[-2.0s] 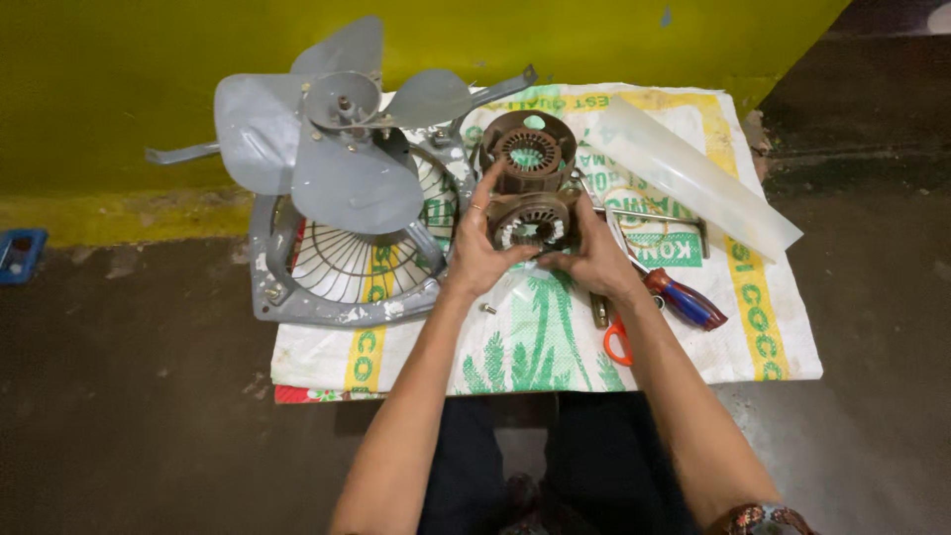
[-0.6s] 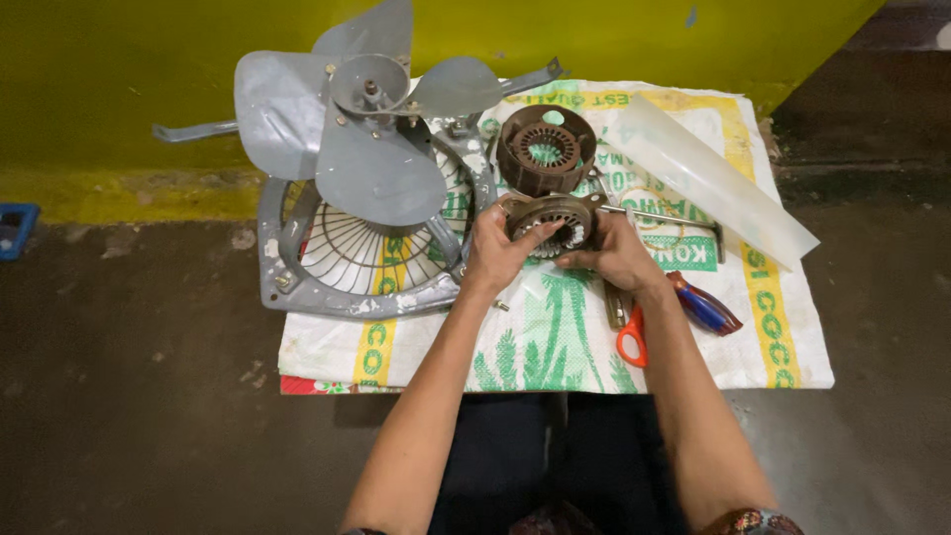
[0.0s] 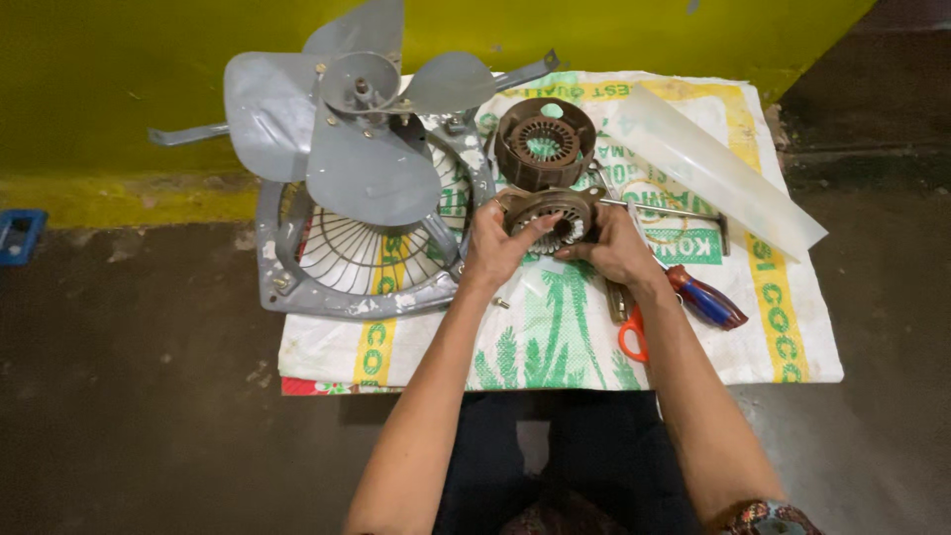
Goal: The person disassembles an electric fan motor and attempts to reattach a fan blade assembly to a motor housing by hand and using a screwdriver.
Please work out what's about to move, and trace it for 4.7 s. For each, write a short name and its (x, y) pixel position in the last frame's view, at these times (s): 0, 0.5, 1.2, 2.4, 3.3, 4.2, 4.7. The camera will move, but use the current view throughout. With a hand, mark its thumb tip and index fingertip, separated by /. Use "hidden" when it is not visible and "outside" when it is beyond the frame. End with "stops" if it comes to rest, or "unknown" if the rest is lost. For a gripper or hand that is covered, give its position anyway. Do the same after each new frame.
round metal motor stator with white slot liners: (551, 221) (554, 221) (559, 221) (545, 198) (546, 205) stops
left hand: (555, 219)/(542, 200) (553, 216)/(542, 201) (527, 195)/(540, 197) (516, 179)/(512, 157) (541, 260)/(539, 243) (548, 255)/(547, 259) (555, 265)/(560, 263)
right hand: (559, 258)/(556, 220) (552, 260)/(559, 211) (556, 256)/(565, 201) (553, 269)/(560, 256) (568, 265)/(568, 262) (565, 270)/(562, 262) (565, 270)/(567, 271)

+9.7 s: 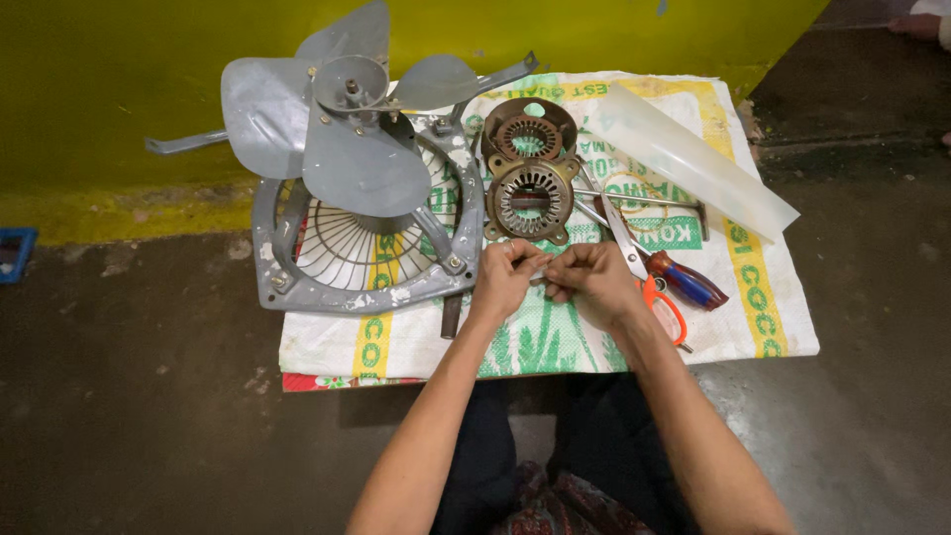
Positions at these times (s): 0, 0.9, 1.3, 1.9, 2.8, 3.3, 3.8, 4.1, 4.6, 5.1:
small translucent plastic insulation strip: (539, 272) hidden hidden hidden (553, 266) (559, 265) (553, 266) (555, 266) (552, 263) (543, 256)
small knife with olive-brown handle: hidden hidden hidden hidden hidden hidden (615, 244) (602, 222) (603, 222) (596, 227)
left hand: (546, 258)/(545, 260) (553, 261)/(547, 256) (544, 250)/(537, 260) (542, 251)/(538, 257) (552, 264)/(538, 263) (546, 263)/(549, 256) (533, 279)/(541, 270) (533, 284)/(547, 261) (533, 285)/(545, 261) (541, 283)/(535, 281)
right hand: (550, 272)/(550, 272) (547, 270)/(545, 272) (541, 269)/(546, 273) (543, 268)/(549, 275) (581, 287)/(595, 265) (583, 284)/(601, 264) (613, 256)/(621, 239) (592, 235)/(597, 226) (567, 243)/(570, 231) (562, 249)/(565, 234)

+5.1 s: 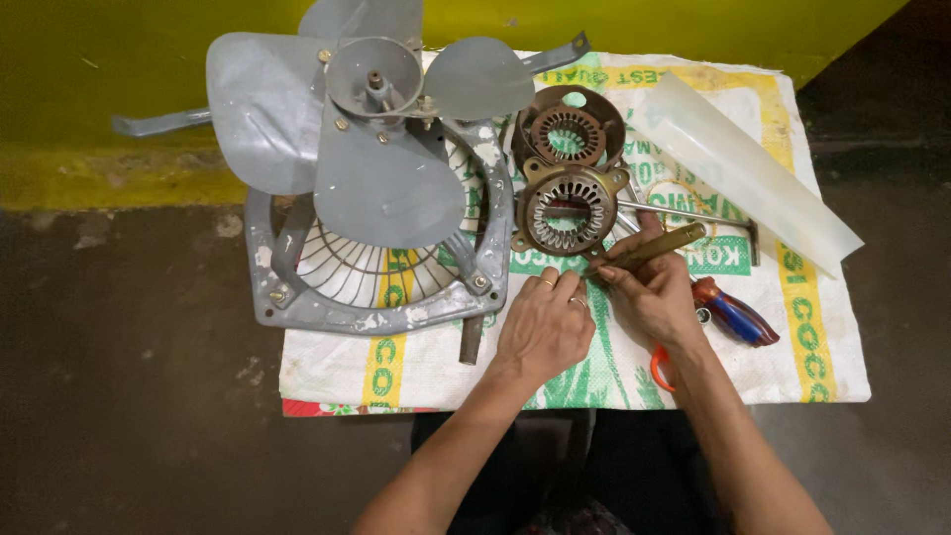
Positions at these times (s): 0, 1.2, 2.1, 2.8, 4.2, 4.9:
small knife with olive-brown handle: (648, 250) (638, 242) (634, 237) (643, 233) (629, 242) (647, 275)
left hand: (583, 314)/(574, 309) (585, 310)/(575, 301) (585, 312)/(575, 301) (585, 310)/(575, 300) (585, 310)/(576, 298) (570, 290)/(579, 270)
right hand: (605, 270)/(610, 254) (589, 268)/(601, 258) (587, 275)/(596, 259) (599, 272)/(611, 244) (595, 269)/(596, 257) (597, 288)/(606, 279)

